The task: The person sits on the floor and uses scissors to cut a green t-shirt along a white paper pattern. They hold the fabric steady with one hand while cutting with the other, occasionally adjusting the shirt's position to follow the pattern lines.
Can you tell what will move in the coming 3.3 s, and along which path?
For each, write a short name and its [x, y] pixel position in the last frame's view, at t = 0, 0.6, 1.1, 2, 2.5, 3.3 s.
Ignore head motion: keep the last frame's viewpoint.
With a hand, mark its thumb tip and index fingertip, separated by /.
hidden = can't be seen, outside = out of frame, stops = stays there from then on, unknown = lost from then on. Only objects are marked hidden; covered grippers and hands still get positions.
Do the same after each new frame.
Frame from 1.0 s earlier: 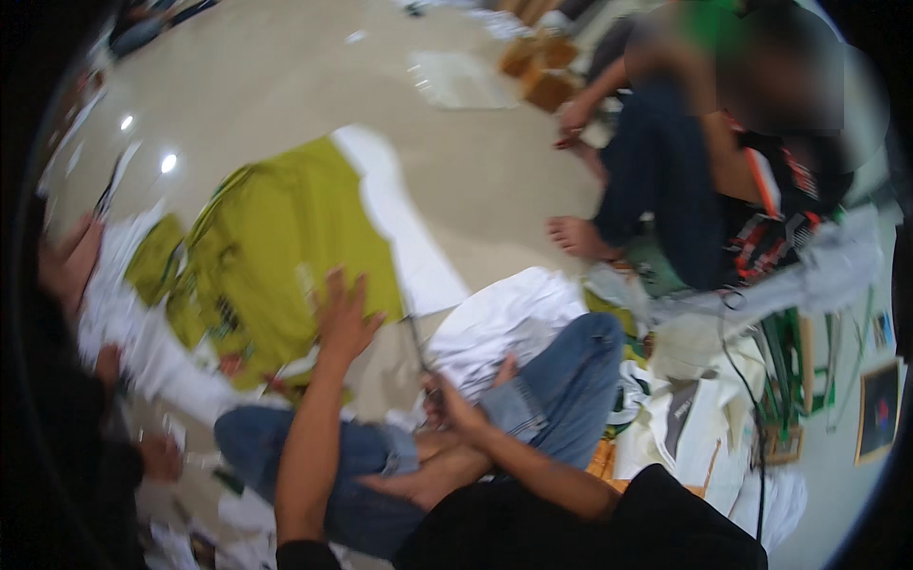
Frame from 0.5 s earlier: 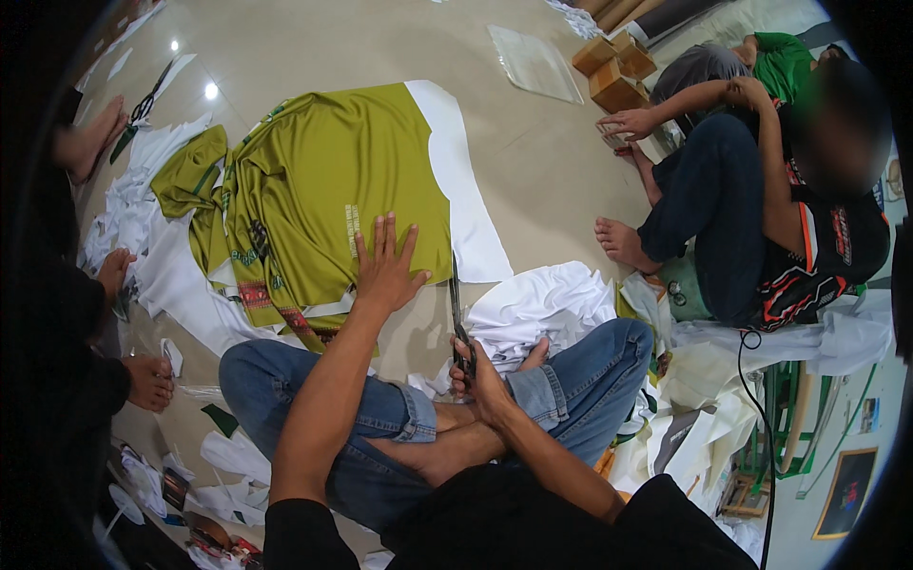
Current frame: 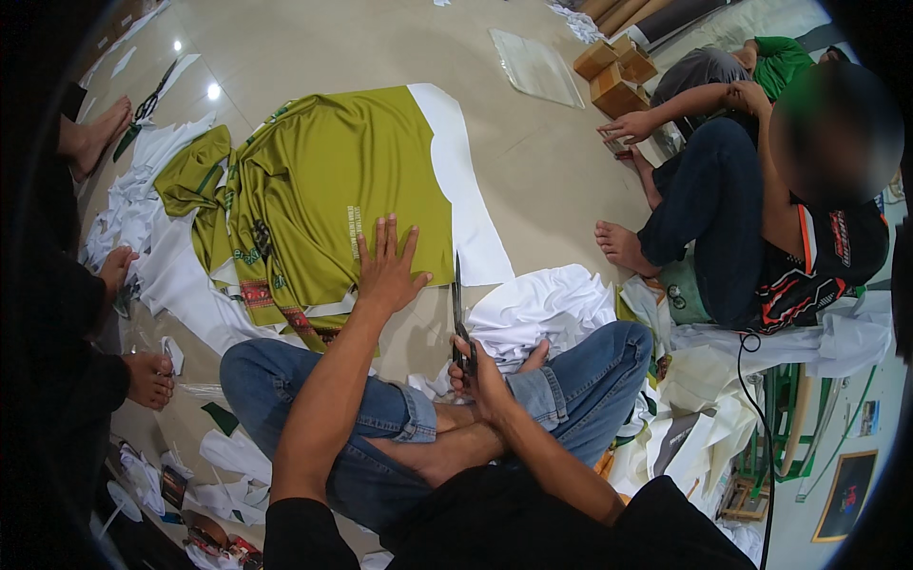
black scissors: [459, 322] [459, 311] [459, 300] [460, 274] [467, 243] [486, 300]
olive green shirt fabric with white border: hidden hidden hidden hidden [330, 213] [341, 231]
right hand: [459, 339]/[455, 348] [456, 322]/[453, 336] [455, 308]/[453, 323] [457, 279]/[455, 294] [467, 254]/[463, 267] [493, 317]/[486, 324]

